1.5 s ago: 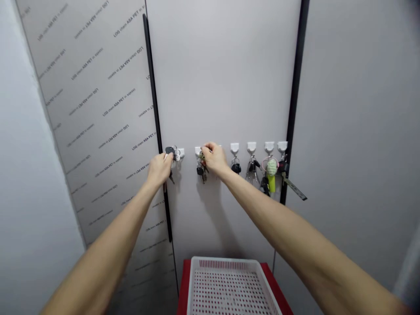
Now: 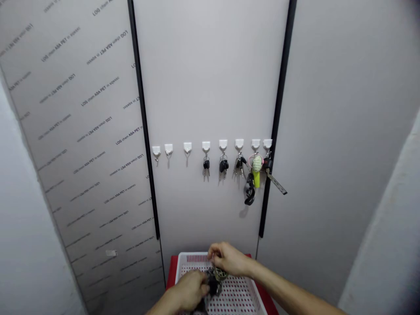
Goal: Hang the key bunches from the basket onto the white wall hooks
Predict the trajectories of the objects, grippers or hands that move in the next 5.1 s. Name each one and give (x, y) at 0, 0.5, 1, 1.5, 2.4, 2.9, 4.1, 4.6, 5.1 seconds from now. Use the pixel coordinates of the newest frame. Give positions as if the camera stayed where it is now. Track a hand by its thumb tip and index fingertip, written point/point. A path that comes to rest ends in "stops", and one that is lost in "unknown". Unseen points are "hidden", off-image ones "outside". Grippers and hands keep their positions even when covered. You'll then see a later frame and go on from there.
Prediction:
lanyard key bunch with neon green tag: (256, 174) (256, 174) (256, 174) (256, 174) (264, 169) (269, 148) (245, 289) stops
wide bunch of black-headed keys: (224, 166) (225, 164) (222, 181) hidden hidden hidden hidden hidden hidden
bunch of black-headed keys: (240, 164) (240, 164) (240, 164) (240, 164) (245, 158) (249, 139) hidden hidden hidden
key bunch with brass charms: (217, 274) (206, 286) stops
small black-headed key bunch: (206, 166) (209, 163) (211, 181) hidden hidden hidden hidden hidden hidden
left hand: (206, 288)/(207, 293) (212, 166)/(210, 168) (213, 188)/(214, 191) (223, 272)/(224, 267) (242, 159)/(239, 167) (245, 139)/(240, 148) (216, 202)/(223, 220) (208, 266)/(209, 259) (206, 262)/(209, 261)
right hand: (216, 259)/(208, 260) (226, 164)/(230, 155) (221, 185)/(211, 173) (239, 257)/(228, 245) (263, 171)/(265, 158) (271, 153)/(264, 140) (230, 203)/(230, 218) (217, 252)/(214, 251) (208, 251)/(212, 258)

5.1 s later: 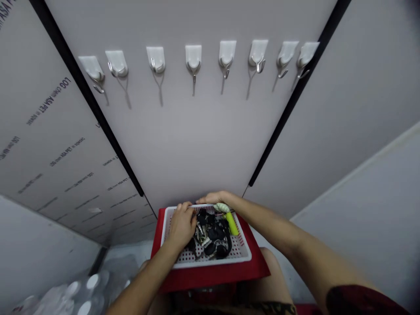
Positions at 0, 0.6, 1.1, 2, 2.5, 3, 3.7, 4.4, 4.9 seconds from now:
lanyard key bunch with neon green tag: (230, 223) (230, 223) (230, 223) (230, 223) (230, 223) (230, 223) (230, 225) (250, 198) (264, 234)
white perforated plastic basket: (205, 234) (206, 250) (209, 251) (204, 261) (204, 251) stops
left hand: (194, 217)/(197, 215) (196, 230)/(199, 227) (211, 231)/(205, 229) (216, 277)/(208, 260) (238, 195)/(244, 248) (224, 172)/(227, 211) (225, 244)/(228, 227) (238, 226)/(233, 229) unknown
right hand: (196, 204)/(200, 209) (218, 204)/(221, 204) (229, 204)/(227, 205) (267, 241)/(258, 238) (306, 198)/(283, 247) (257, 169)/(251, 208) (232, 217)/(232, 221) (264, 187)/(261, 188) (283, 197)/(270, 182)

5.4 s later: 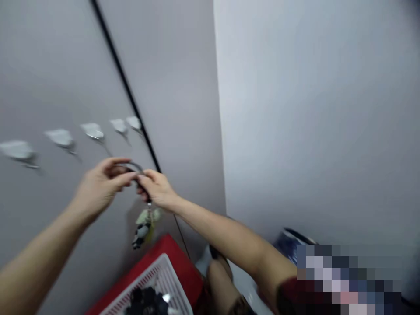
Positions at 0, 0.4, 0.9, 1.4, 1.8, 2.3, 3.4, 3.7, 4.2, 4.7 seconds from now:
lanyard key bunch with neon green tag: (146, 224) (159, 171) (160, 185) (155, 185) stops
wide bunch of black-headed keys: hidden hidden hidden hidden hidden (133, 278) (125, 140) (129, 150) stops
left hand: (131, 169)/(125, 157) (109, 152)/(110, 149) (132, 238)/(137, 231) (129, 299)/(134, 281) (124, 304)/(131, 288) (126, 290)/(132, 273) (114, 154)/(111, 144) (113, 208)/(118, 200) outside/(114, 293) (105, 312)/(114, 288)
right hand: (133, 175)/(132, 180) (129, 127)/(131, 134) (143, 153)/(145, 153) (148, 301)/(142, 288) (142, 285)/(137, 286) (127, 272)/(120, 275) (117, 130)/(115, 134) (130, 146)/(122, 141) (124, 288)/(117, 284) (127, 274)/(124, 280)

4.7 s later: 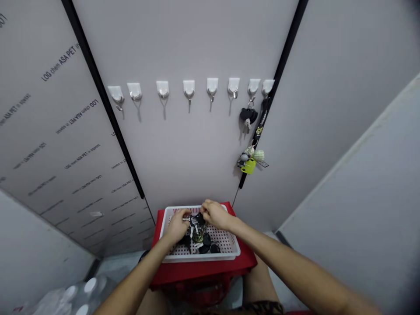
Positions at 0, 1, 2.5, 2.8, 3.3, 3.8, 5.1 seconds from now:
bunch of black-headed keys: (197, 220) (219, 165) (231, 113) stops
black keys with long metal clip: hidden hidden hidden (186, 226) (193, 176) (203, 132) (209, 132)
left hand: (187, 223)/(192, 214) (221, 167)/(224, 158) (185, 229)/(187, 226) (186, 223)/(186, 224) (191, 168)/(188, 168) (207, 121)/(207, 121) (189, 205)/(191, 202)
right hand: (205, 213)/(201, 214) (227, 155)/(225, 158) (206, 221)/(204, 223) (201, 221)/(194, 218) (198, 165)/(199, 171) (203, 116)/(204, 123) (203, 209)/(198, 208)

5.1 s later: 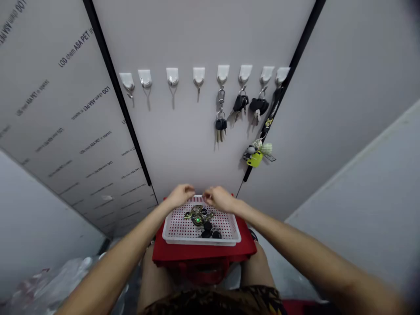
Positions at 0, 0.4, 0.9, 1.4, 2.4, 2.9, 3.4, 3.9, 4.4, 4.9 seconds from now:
key bunch with brass charms: (198, 216) (197, 213) (197, 220) (197, 204) (190, 228) (194, 178) (196, 116) stops
small black-headed key bunch: (207, 227) (207, 227) (207, 227) (207, 227) (207, 227) (207, 227) (207, 227) (207, 227) (204, 214) (174, 120)
left hand: (194, 192)/(196, 190) (191, 216)/(193, 207) (191, 213)/(196, 204) (194, 195)/(195, 196) (188, 219)/(192, 220) (190, 167)/(191, 169) (193, 103)/(195, 101) (197, 205)/(201, 199) (205, 222)/(207, 216) (177, 122)/(182, 125)
right hand: (207, 197)/(203, 196) (201, 208)/(197, 206) (208, 216)/(201, 211) (202, 198)/(197, 199) (199, 215)/(192, 219) (197, 166)/(195, 170) (201, 85)/(196, 82) (214, 213)/(206, 208) (210, 211)/(204, 211) (182, 113)/(177, 113)

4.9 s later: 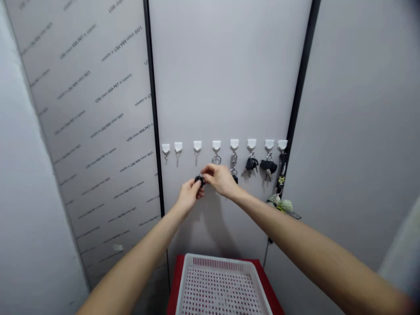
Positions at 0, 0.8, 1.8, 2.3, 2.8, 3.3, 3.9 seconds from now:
small black-headed key bunch: (199, 181) (198, 165) stops
black and silver key bunch: outside outside (218, 251) (184, 174) (180, 169) stops
left hand: (202, 182)/(205, 184) (198, 220)/(201, 218) (210, 243)/(211, 240) (170, 179)/(171, 172) (166, 171)/(169, 166) (187, 218)/(189, 217) (225, 201)/(208, 173)
right hand: (206, 176)/(202, 175) (213, 222)/(207, 217) (218, 243)/(218, 241) (187, 168)/(185, 163) (181, 157)/(176, 156) (197, 216)/(191, 215) (239, 205)/(237, 180)

